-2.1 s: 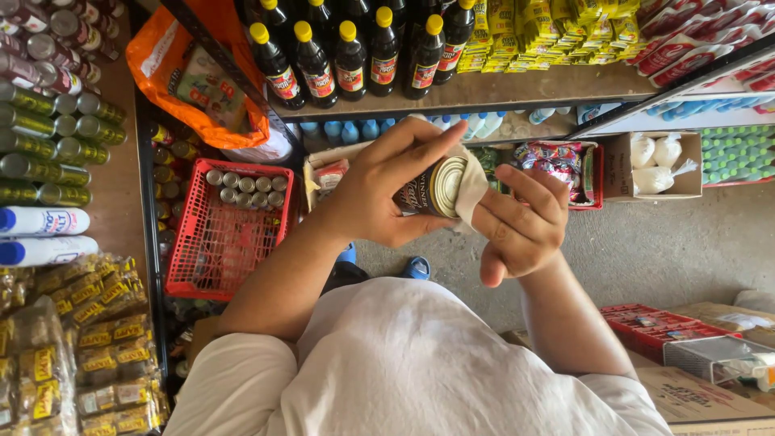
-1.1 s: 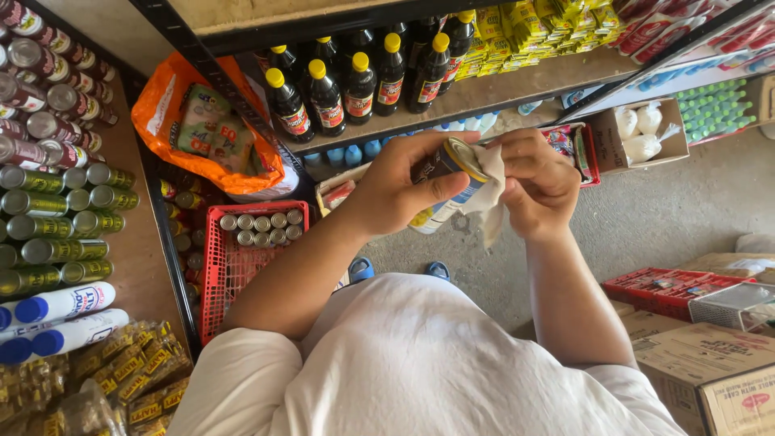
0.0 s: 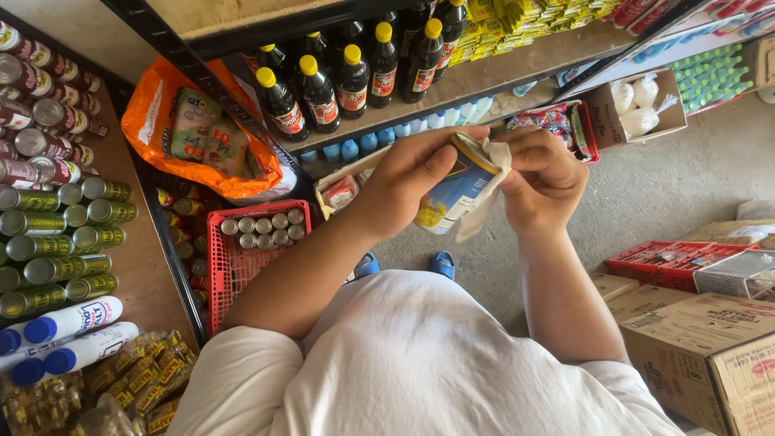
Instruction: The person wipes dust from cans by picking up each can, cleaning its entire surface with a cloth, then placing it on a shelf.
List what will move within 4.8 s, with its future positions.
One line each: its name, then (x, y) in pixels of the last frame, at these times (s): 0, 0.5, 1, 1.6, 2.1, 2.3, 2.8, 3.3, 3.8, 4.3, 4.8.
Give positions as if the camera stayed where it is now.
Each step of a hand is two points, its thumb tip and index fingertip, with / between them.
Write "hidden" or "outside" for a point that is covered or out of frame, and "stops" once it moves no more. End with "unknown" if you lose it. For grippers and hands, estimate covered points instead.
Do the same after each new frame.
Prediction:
blue meat loaf can: (457, 184) (499, 161) (562, 147) (628, 146) (711, 172) (732, 166) (760, 177) outside outside outside outside
white wiping cloth: (487, 188) (538, 143) (602, 118) (669, 123) (740, 183) (744, 189) outside outside (728, 287) (739, 305) (714, 292)
left hand: (455, 155)/(483, 135) (479, 122)/(517, 105) (554, 122)/(560, 94) (634, 126)/(629, 97) (737, 171)/(717, 126) (767, 172)/(753, 140) (770, 178)/(769, 158) outside outside outside outside
right hand: (491, 169)/(497, 160) (530, 161)/(535, 125) (574, 204)/(595, 121) (625, 206)/(658, 130) (713, 228)/(730, 177) (712, 253)/(733, 200) (739, 244)/(772, 205) outside outside/(756, 262) outside/(740, 287) outside/(740, 259)

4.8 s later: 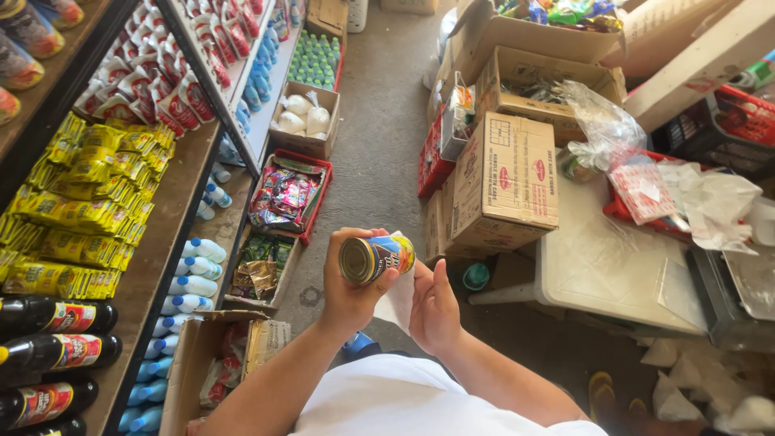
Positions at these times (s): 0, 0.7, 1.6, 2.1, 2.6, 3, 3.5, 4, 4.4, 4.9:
blue meat loaf can: (377, 258) (307, 231) (97, 372) outside outside outside outside outside outside (88, 363)
white wiping cloth: (397, 297) (359, 255) (191, 351) outside outside outside outside outside outside (50, 412)
left hand: (395, 270)/(369, 235) (341, 230)/(283, 213) (90, 373)/(78, 373) outside outside outside outside outside outside (131, 339)/(46, 370)
right hand: (446, 260)/(391, 249) (376, 229)/(339, 218) (181, 336)/(167, 332) outside outside outside outside outside outside (142, 296)/(99, 324)

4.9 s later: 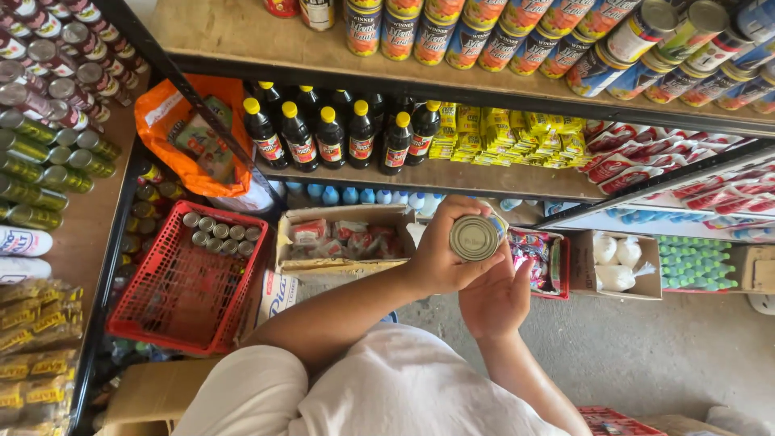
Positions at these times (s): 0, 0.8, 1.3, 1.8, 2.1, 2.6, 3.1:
blue meat loaf can: (477, 235) (437, 210) (320, 203) (286, 200) (290, 194) (336, 218) (421, 207)
white wiping cloth: (433, 216) (472, 228) (348, 216) (323, 207) (318, 210) (371, 210) (409, 288)
left hand: (496, 257)/(475, 214) (437, 222)/(423, 192) (320, 224)/(317, 180) (281, 220)/(285, 177) (284, 212)/(289, 169) (328, 231)/(334, 187) (445, 235)/(433, 186)
right hand: (536, 259)/(486, 218) (462, 282)/(463, 222) (362, 253)/(354, 204) (325, 251)/(324, 205) (326, 247)/(323, 199) (361, 261)/(369, 211) (456, 259)/(435, 243)

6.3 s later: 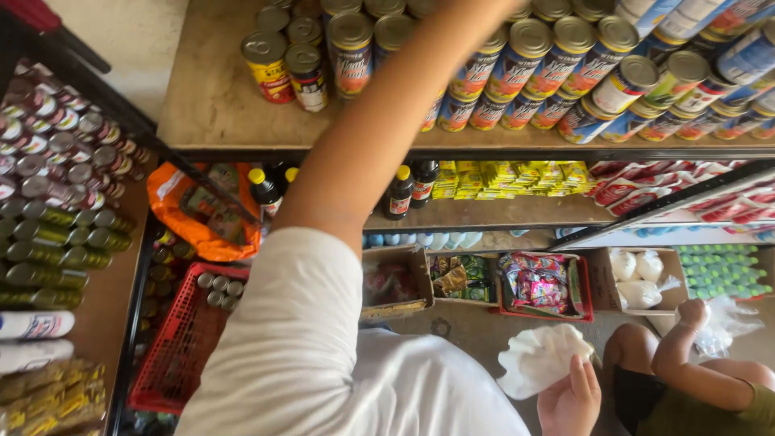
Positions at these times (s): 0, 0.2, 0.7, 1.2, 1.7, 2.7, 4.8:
white wiping cloth: (541, 360) (514, 324) (456, 336) (436, 334) (392, 346) (409, 342) hidden
blue meat loaf can: (214, 298) (214, 298) (214, 298) (214, 298) (214, 298) (214, 298) (231, 310)
right hand: (577, 358)/(571, 336) (540, 316)/(535, 300) (470, 322)/(462, 317) (465, 334)/(459, 326) (437, 339)/(412, 323) (421, 310)/(399, 300) unknown

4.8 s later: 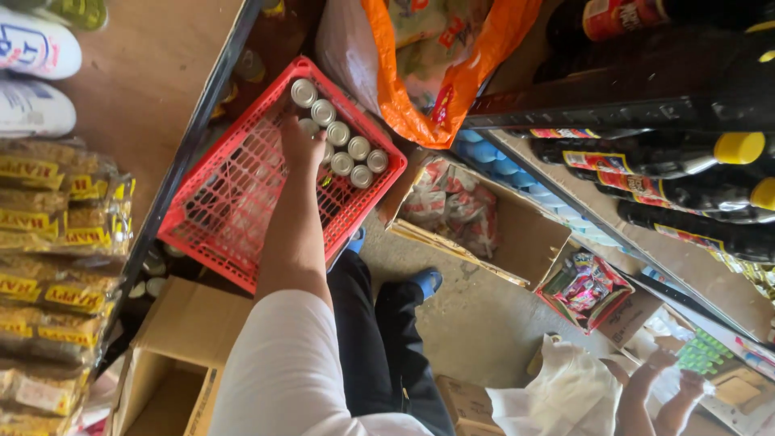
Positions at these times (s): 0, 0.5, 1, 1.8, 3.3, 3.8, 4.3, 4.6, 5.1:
blue meat loaf can: (306, 130) (286, 156) (557, 308) hidden hidden hidden hidden hidden hidden
left hand: (325, 134)/(293, 118) (303, 150)/(268, 140) (510, 200)/(530, 209) outside unknown

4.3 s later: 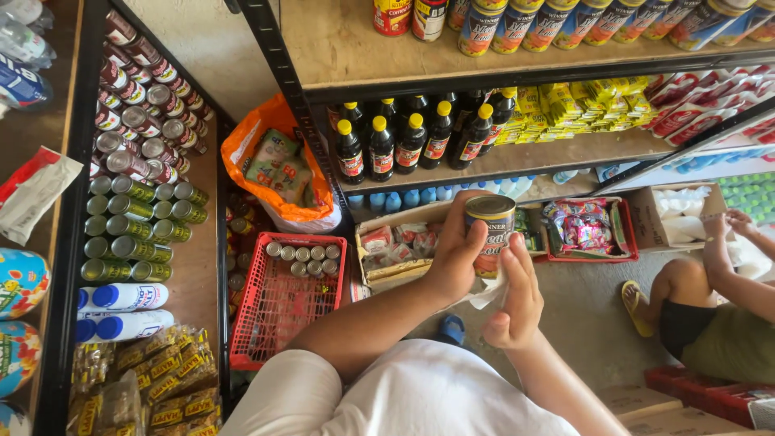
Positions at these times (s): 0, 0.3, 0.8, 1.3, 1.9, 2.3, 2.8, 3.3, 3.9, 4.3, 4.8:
white wiping cloth: (489, 288) (517, 289) (586, 287) (643, 285) (659, 284) (651, 287) (666, 281) (677, 297) (684, 274) (677, 268) (678, 287)
blue meat loaf can: (489, 235) (519, 233) (594, 221) (637, 222) (648, 222) (667, 227) (662, 227) (680, 242) (676, 228) (666, 229) (664, 232)
left hand: (480, 225)/(494, 204) (520, 233)/(517, 205) (585, 213)/(589, 192) (619, 213)/(631, 196) (634, 215)/(639, 193) (659, 226)/(654, 200) (658, 223)/(645, 197) (666, 235)/(657, 202) (675, 232)/(661, 200) (661, 231)/(657, 207) (642, 220)/(650, 196)
right hand: (503, 314)/(511, 249) (528, 308)/(546, 236) (597, 304)/(613, 240) (644, 299)/(662, 237) (668, 302)/(671, 234) (660, 293)/(673, 226) (679, 290)/(678, 216) (748, 279)/(683, 202) (707, 289)/(698, 212) (709, 280)/(685, 213) (745, 284)/(695, 207)

